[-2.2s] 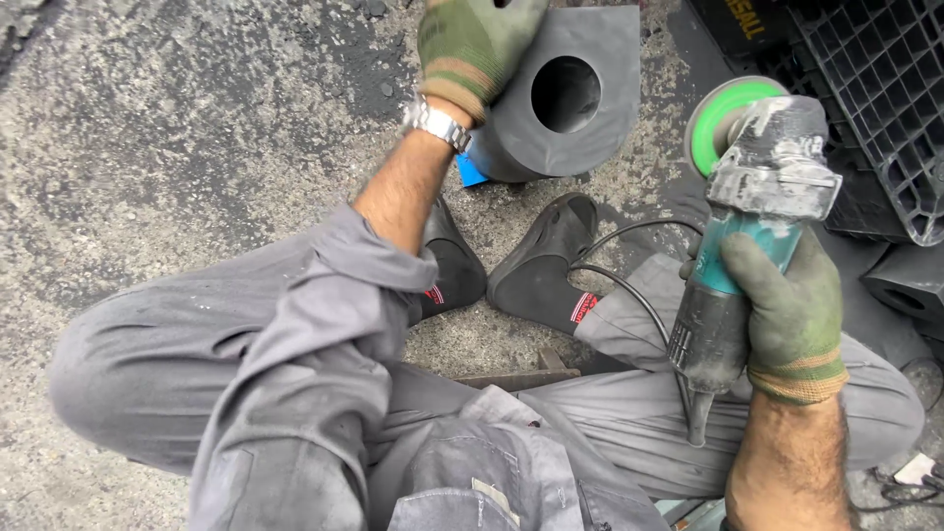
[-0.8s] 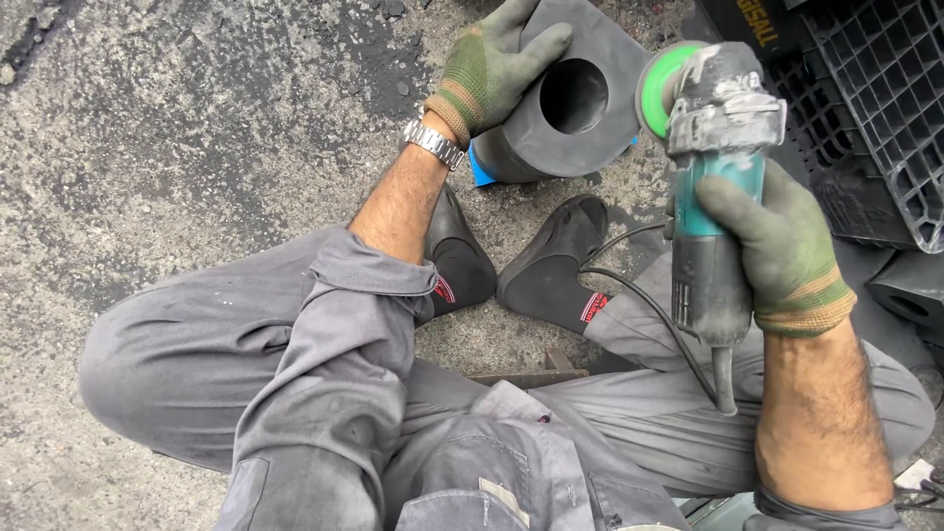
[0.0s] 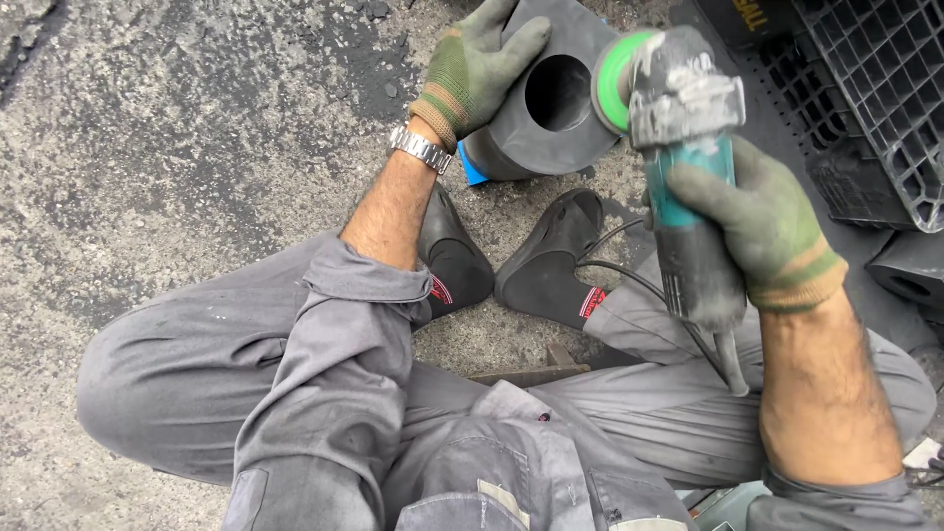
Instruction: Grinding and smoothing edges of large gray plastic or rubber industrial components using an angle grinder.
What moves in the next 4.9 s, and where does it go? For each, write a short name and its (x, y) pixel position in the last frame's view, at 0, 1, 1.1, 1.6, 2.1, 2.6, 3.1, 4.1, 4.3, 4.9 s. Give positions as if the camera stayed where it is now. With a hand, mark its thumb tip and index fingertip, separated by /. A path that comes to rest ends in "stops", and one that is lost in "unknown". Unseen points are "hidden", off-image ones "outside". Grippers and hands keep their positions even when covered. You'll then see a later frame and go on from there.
teal angle grinder with green disc: (684, 180) (635, 240) (656, 235) (680, 228) (894, 240) (868, 297) (842, 294) (772, 285) (676, 270) (440, 146)
gray D-shaped rubber block with bore: (546, 96) (556, 92) (556, 92) (555, 89) (548, 92) (561, 107) (579, 94) (559, 111) (535, 114) (552, 113)
left hand: (542, 31)/outside (539, 31)/outside (536, 29)/outside (539, 25)/outside (686, 279)/(674, 234) (567, 73)/outside (641, 207)/(652, 139) (482, 125)/(475, 115) (416, 122)/(432, 105) (416, 182)/(428, 166)
right hand: (680, 173)/(667, 154) (622, 266)/(639, 232) (641, 258)/(644, 225) (666, 247)/(667, 210) (931, 243)/(875, 226) (902, 309)/(843, 283) (862, 300)/(816, 271) (771, 301)/(743, 268) (665, 284)/(662, 250) (420, 150)/(446, 143)

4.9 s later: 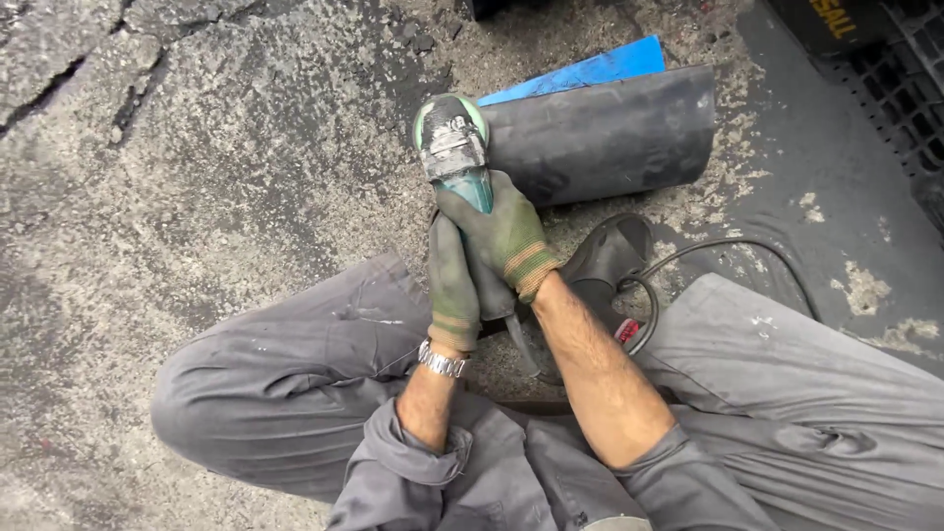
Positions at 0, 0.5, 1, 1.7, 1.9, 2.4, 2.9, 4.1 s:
teal angle grinder with green disc: (465, 189) (466, 182) (498, 179) (486, 177) (473, 176) (529, 171) (531, 164) (650, 131)
left hand: (440, 225)/(456, 204) (450, 219)/(452, 199) (484, 213)/(485, 193) (474, 215)/(479, 196) (465, 217)/(468, 197) (514, 203)/(526, 194) (519, 207)/(523, 187) (615, 162)/(618, 151)
right hand: (441, 197)/(473, 183) (446, 188)/(473, 184) (484, 181)/(500, 182) (469, 181)/(489, 179) (454, 184)/(483, 182) (514, 173)/(525, 173) (517, 166)/(540, 167) (651, 128)/(642, 139)

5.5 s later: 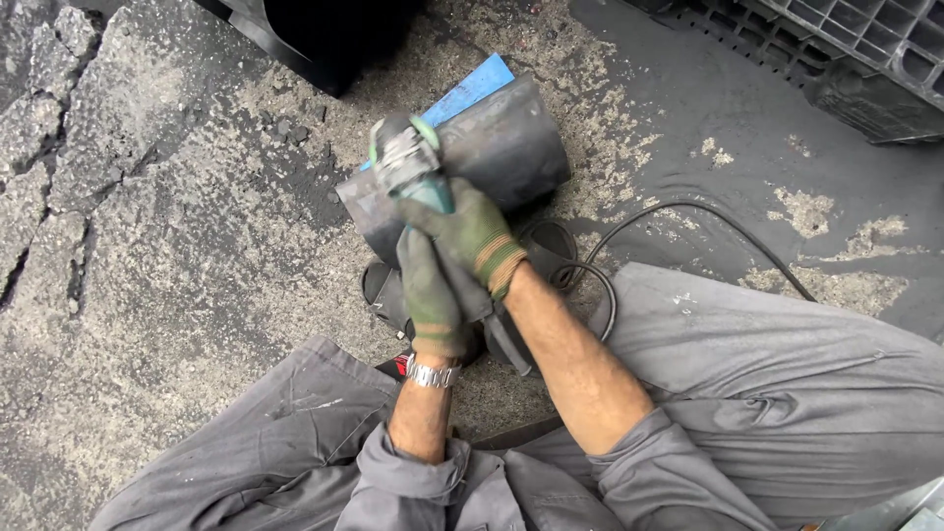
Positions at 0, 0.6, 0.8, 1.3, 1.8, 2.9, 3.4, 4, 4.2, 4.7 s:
teal angle grinder with green disc: (425, 199) (411, 209) (456, 181) (316, 296) (332, 286) (666, 157) (657, 241) (660, 173) (676, 121) (673, 155)
left hand: (417, 234)/(431, 215) (407, 243)/(418, 225) (459, 226)/(452, 202) (322, 323)/(342, 297) (327, 307)/(347, 283) (562, 249)/(547, 211) (602, 351)/(584, 267) (587, 248)/(597, 231) (473, 236)/(461, 220) (363, 228)/(376, 227)
right hand: (401, 204)/(428, 200) (392, 216)/(420, 209) (444, 184)/(457, 181) (293, 308)/(328, 281) (305, 295)/(348, 269) (670, 124)/(658, 129) (663, 183)/(617, 183) (664, 151)/(617, 150) (636, 126)/(670, 114) (636, 173)/(671, 168)

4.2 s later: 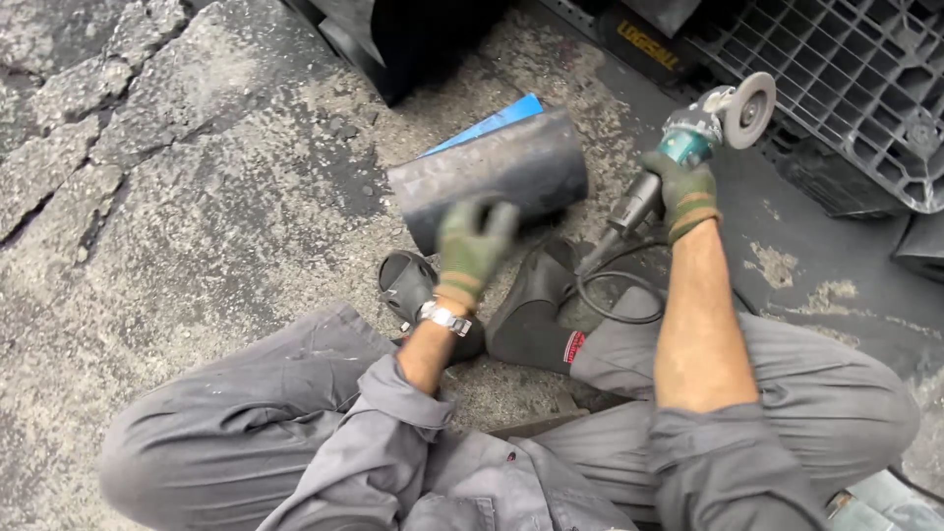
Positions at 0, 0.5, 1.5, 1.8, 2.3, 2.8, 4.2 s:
teal angle grinder with green disc: (681, 152) (671, 193) (662, 209) stops
gray D-shaped rubber block with bore: (487, 177) (497, 179) (444, 56) outside outside outside hidden
left hand: (509, 208)/(498, 196) (396, 205)/(404, 211) (293, 82)/(312, 83) outside outside outside (872, 28)/outside
right hand: (646, 155)/(673, 153) (636, 207)/(665, 209) outside/(552, 4) outside outside (511, 139)/(509, 112) (663, 346)/(657, 340)

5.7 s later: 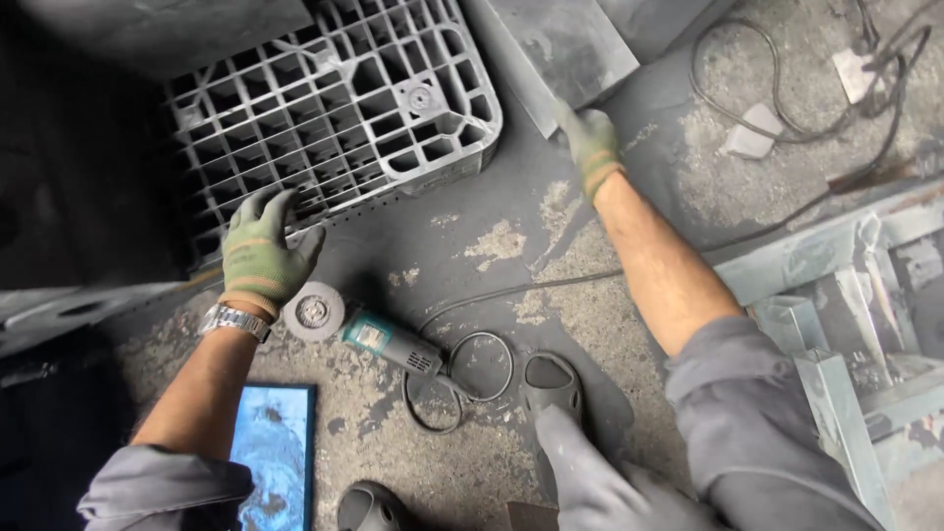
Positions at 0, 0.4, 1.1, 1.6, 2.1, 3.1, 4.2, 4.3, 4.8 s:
gray D-shaped rubber block with bore: (561, 52) (549, 58) (595, 224) (602, 236) stops
black power cord: (590, 277) (590, 277) (590, 277) (590, 277) (590, 277) (589, 350) (658, 367) (651, 391) (711, 400)
left hand: (320, 231)/(293, 196) (354, 242)/(320, 180) (355, 231)/(319, 171) (360, 249)/(323, 186) (372, 242)/(342, 179) (357, 241)/(324, 177) stops
right hand: (556, 112)/(566, 119) (563, 91)/(558, 112) (642, 288)/(614, 291) (576, 199)/(598, 180) (544, 350)/(551, 322) (678, 356)/(690, 365) (683, 333)/(682, 314) (672, 345)/(672, 326) (704, 368)/(723, 380)

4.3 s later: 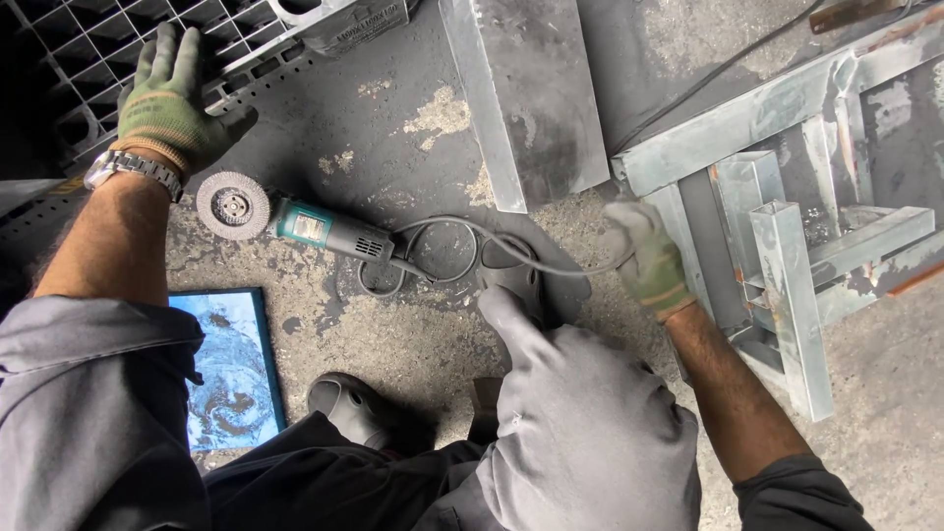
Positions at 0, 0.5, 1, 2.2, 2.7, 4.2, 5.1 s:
scuffed gray D-shaped rubber block: hidden hidden hidden outside (465, 10) (489, 35) (483, 122)
black power cord: (605, 270) (664, 272) (671, 165) stops
left hand: (253, 121)/(193, 29) (249, 117)/(193, 26) (257, 102)/(191, 12) (268, 103)/(208, 20) (267, 85)/(205, 6) (270, 99)/(217, 17) outside
right hand: (623, 217)/(625, 197) (652, 236)/(671, 247) (576, 177)/(590, 148) (536, 101)/(524, 107) (478, 150)/(465, 174) (498, 134)/(474, 150) outside

